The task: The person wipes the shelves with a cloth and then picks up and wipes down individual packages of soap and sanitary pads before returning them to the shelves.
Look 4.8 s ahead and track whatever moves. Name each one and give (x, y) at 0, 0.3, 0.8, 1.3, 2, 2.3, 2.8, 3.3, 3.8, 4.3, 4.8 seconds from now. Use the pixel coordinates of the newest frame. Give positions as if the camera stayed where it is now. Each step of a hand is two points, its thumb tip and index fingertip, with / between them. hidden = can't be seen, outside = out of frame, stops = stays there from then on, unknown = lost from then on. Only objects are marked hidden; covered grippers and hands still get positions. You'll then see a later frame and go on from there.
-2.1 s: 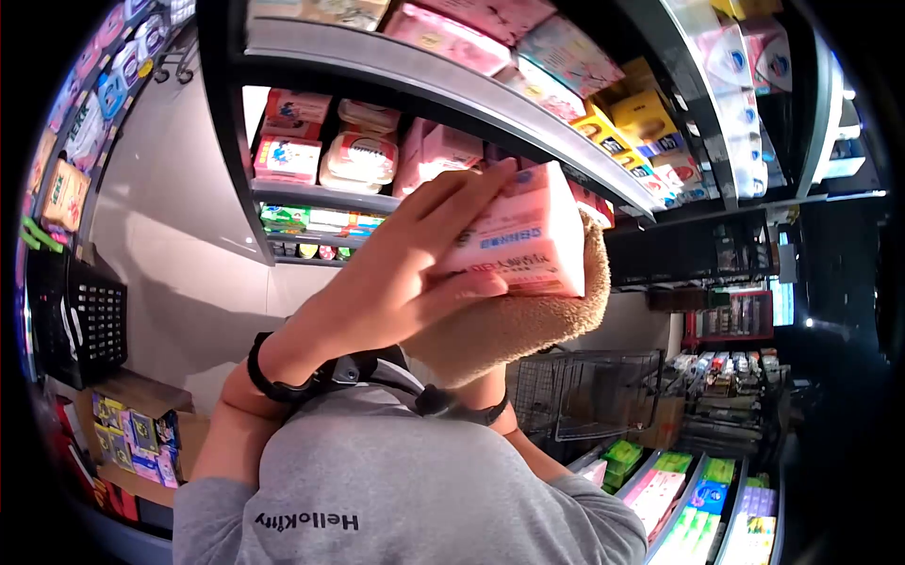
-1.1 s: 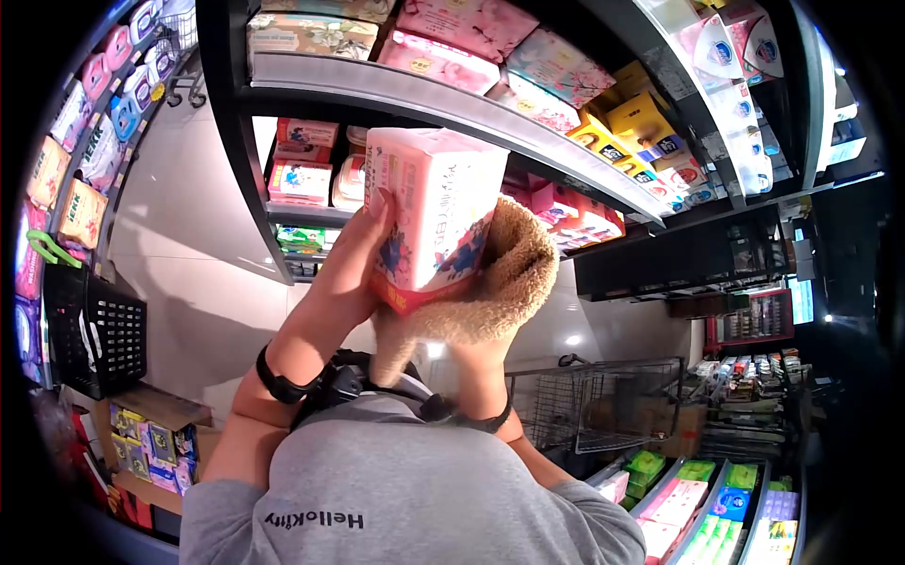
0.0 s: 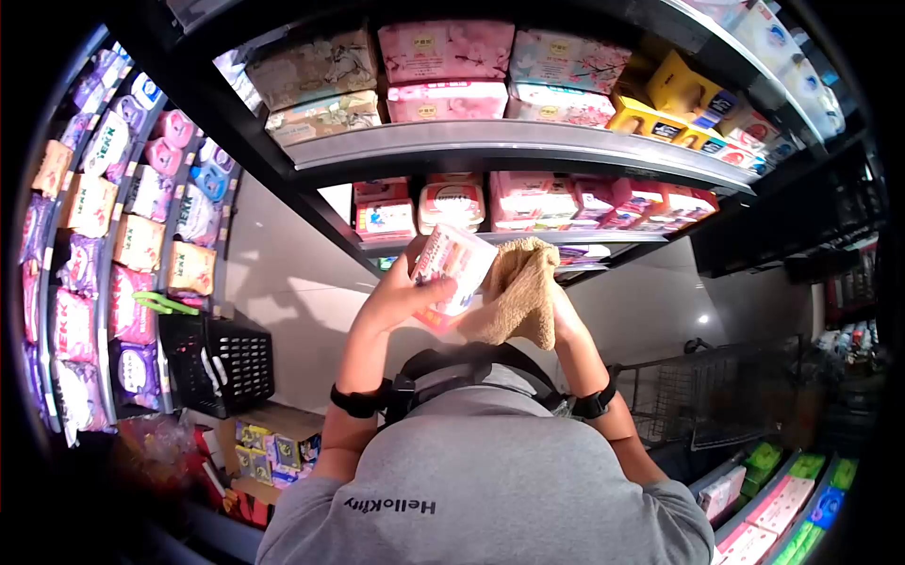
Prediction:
pink soap multipack: (452, 275) (453, 261) (403, 212) (394, 216) (335, 227) hidden hidden hidden hidden hidden hidden
tan cleaning cloth: (519, 292) (502, 264) (515, 250) (525, 257) (321, 290) (204, 316) (170, 261) (188, 162) (227, 105) outside outside
left hand: (455, 282)/(445, 230) (456, 258)/(446, 237) (405, 239)/(393, 190) (381, 218)/(380, 185) (312, 330)/(319, 302) (185, 330)/(203, 344) (147, 277)/(160, 270) (173, 179)/(179, 173) (202, 96)/(212, 80) outside outside
right hand: (536, 252)/(503, 258) (483, 248)/(473, 242) (526, 210)/(492, 209) (519, 238)/(501, 234) (338, 290)/(317, 268) (211, 338)/(206, 317) (182, 244)/(181, 244) (192, 157)/(189, 157) (269, 94)/(275, 96) outside outside

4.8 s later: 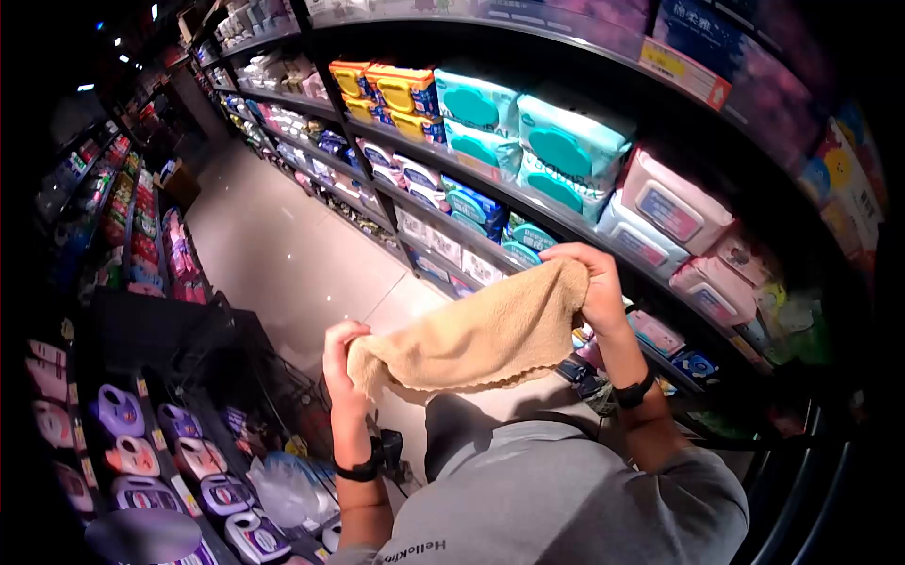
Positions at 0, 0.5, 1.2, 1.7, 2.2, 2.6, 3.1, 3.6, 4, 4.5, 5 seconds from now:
tan cleaning cloth: (474, 336) (337, 234) (265, 130) (251, 132) (274, 117) (301, 123) (311, 107) (313, 111) (308, 108) (308, 107) (296, 100)
left hand: (381, 345)/(359, 325) (282, 274)/(291, 262) (249, 144)/(252, 138) (245, 135)/(246, 123) (277, 107)/(278, 103) (286, 102)/(290, 95) (207, 65)/(203, 72) (202, 71)/(200, 73) (201, 64)/(194, 74) (197, 69)/(193, 77) (200, 78)/(204, 76)
right hand: (548, 274)/(542, 252) (393, 186)/(398, 182) (273, 128)/(269, 134) (251, 138)/(250, 137) (274, 122)/(287, 120) (298, 121)/(310, 125) (304, 112)/(315, 105) (311, 114)/(317, 104) (305, 111)/(312, 101) (306, 112)/(312, 102) (296, 102)/(302, 90)

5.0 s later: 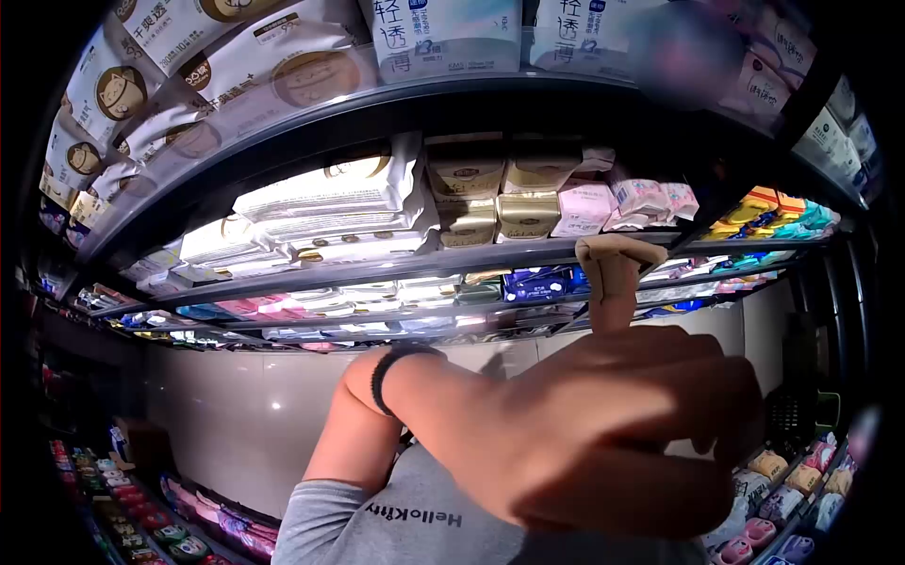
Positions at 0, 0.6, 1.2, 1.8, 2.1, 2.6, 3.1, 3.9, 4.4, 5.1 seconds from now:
tan cleaning cloth: (617, 261) (617, 262) (547, 257) (408, 287) (300, 292) (217, 297) (169, 303) (132, 307) (118, 310) (144, 319)
left hand: (651, 564)/(689, 517) outside (516, 297)/(545, 259) (391, 306)/(384, 282) (300, 321)/(279, 295) (215, 313)/(203, 297) (172, 311)/(163, 299) (137, 317)/(130, 308) (120, 314)/(117, 310) (139, 331)/(137, 320)
right hand: (594, 262)/(611, 233) (596, 274)/(618, 248) (531, 282)/(534, 260) (404, 302)/(394, 283) (305, 307)/(289, 289) (228, 307)/(229, 301) (172, 319)/(165, 303) (132, 321)/(127, 314) (118, 322)/(117, 316) (151, 327)/(150, 320)

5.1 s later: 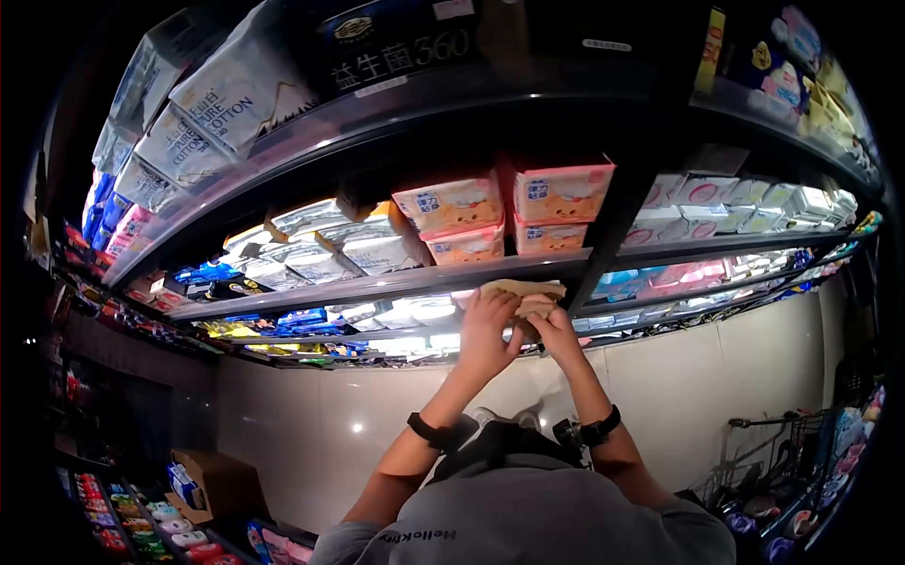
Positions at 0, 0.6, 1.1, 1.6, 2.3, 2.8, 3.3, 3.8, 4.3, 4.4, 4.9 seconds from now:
tan cleaning cloth: (523, 297) (554, 361) (514, 295) (552, 258) (479, 379) (444, 389) (548, 357) (518, 384) (537, 390) (535, 383) (549, 378)
pink sanitary pad pack: (450, 202) (475, 206) (440, 230) (501, 331) (428, 305) (421, 300) (466, 355) (452, 344) (481, 356) (481, 356) (493, 350)
left hand: (514, 323)/(520, 298) (464, 202)/(470, 194) (418, 281)/(417, 290) (458, 389)/(442, 348) (420, 381)/(449, 277) (407, 372)/(430, 273) (436, 406)/(445, 285) (433, 371)/(402, 242) (453, 421)/(471, 317) (461, 418)/(471, 317) (489, 402)/(467, 297)
right hand: (528, 313)/(520, 300) (586, 340)/(575, 326) (533, 290)/(534, 258) (495, 393)/(552, 301) (409, 421)/(379, 401) (391, 430)/(367, 411) (504, 382)/(517, 352) (513, 350)/(517, 316) (515, 363)/(537, 332) (514, 356)/(533, 325) (535, 365)/(543, 334)

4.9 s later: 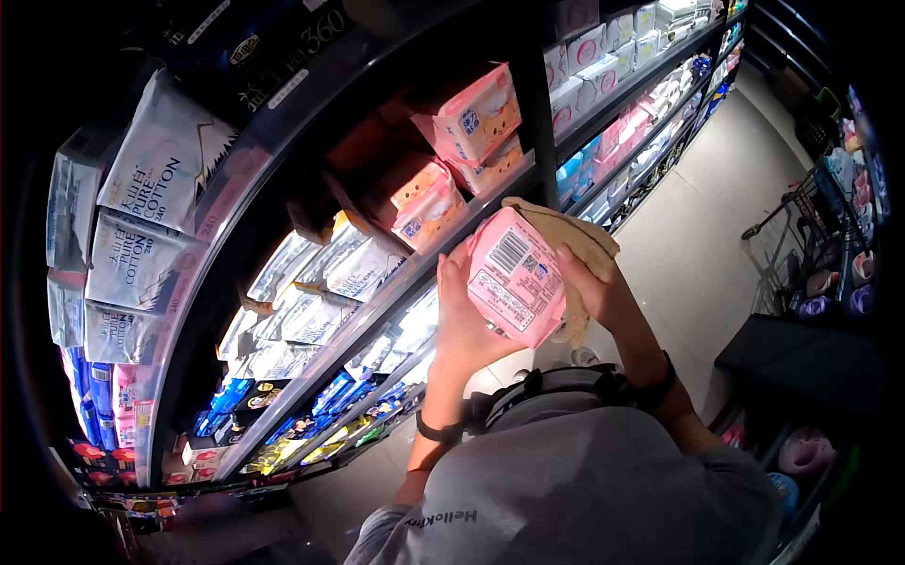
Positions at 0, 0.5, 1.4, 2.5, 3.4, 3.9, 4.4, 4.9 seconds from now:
tan cleaning cloth: (580, 254) (543, 250) (579, 272) (646, 276) (671, 238) (650, 236) (783, 199) (763, 226)
pink sanitary pad pack: (515, 277) (494, 313) (495, 298) (559, 259) (650, 181) (645, 169) (725, 178) (745, 182)
left hand: (546, 321)/(462, 240) (493, 328)/(413, 272) (503, 367)/(435, 246) (539, 227)/(577, 203) (617, 193)/(647, 174) (609, 193)/(640, 173) (702, 150)/(736, 148) (723, 175)/(740, 170)
right hand: (560, 250)/(547, 224) (540, 258)/(519, 240) (564, 296)/(546, 240) (620, 308)/(638, 253) (638, 276)/(632, 243) (651, 292)/(625, 272) (771, 210)/(790, 177) (743, 261)/(754, 216)

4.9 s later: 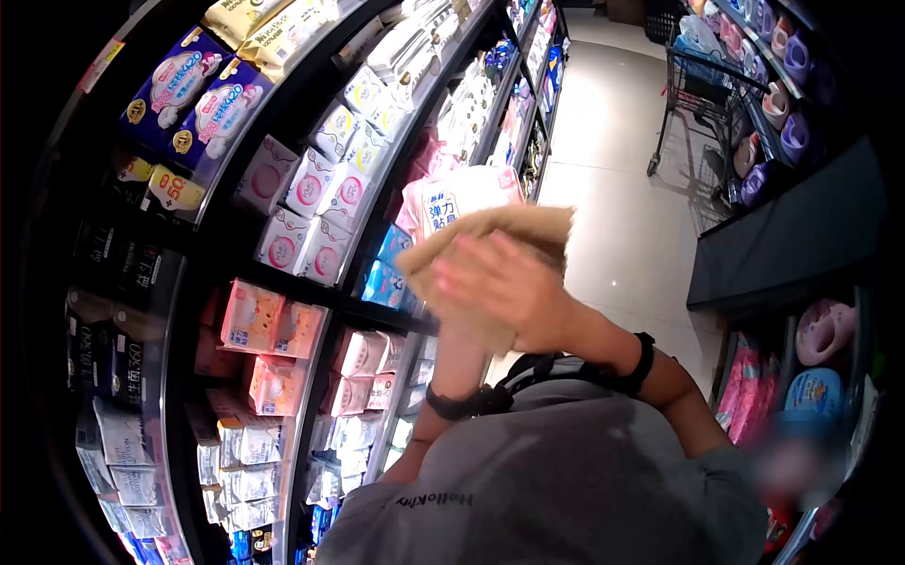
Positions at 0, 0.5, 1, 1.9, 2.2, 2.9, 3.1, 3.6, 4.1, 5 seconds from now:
tan cleaning cloth: (488, 261) (577, 220) (489, 312) (378, 358) (410, 364) (513, 419) (518, 453) (582, 492) (632, 353) (397, 477)
pink sanitary pad pack: (464, 215) (481, 238) (471, 235) (370, 387) (390, 385) (464, 422) (495, 394) (521, 464) (541, 370) (350, 449)
left hand: (419, 241)/(453, 206) (423, 249)/(473, 207) (412, 263)/(467, 219) (403, 376)/(334, 353) (427, 383)/(353, 349) (509, 442)/(443, 361) (509, 444)/(458, 355) (535, 502)/(487, 401) (475, 392)/(506, 336) (321, 463)/(349, 424)
right hand: (487, 315)/(444, 276) (558, 235)/(563, 182) (473, 356)/(438, 343) (393, 403)/(343, 368) (420, 391)/(380, 362) (484, 458)/(472, 416) (498, 488)/(473, 459) (575, 509)/(581, 474) (633, 362)/(612, 335) (405, 507)/(369, 497)

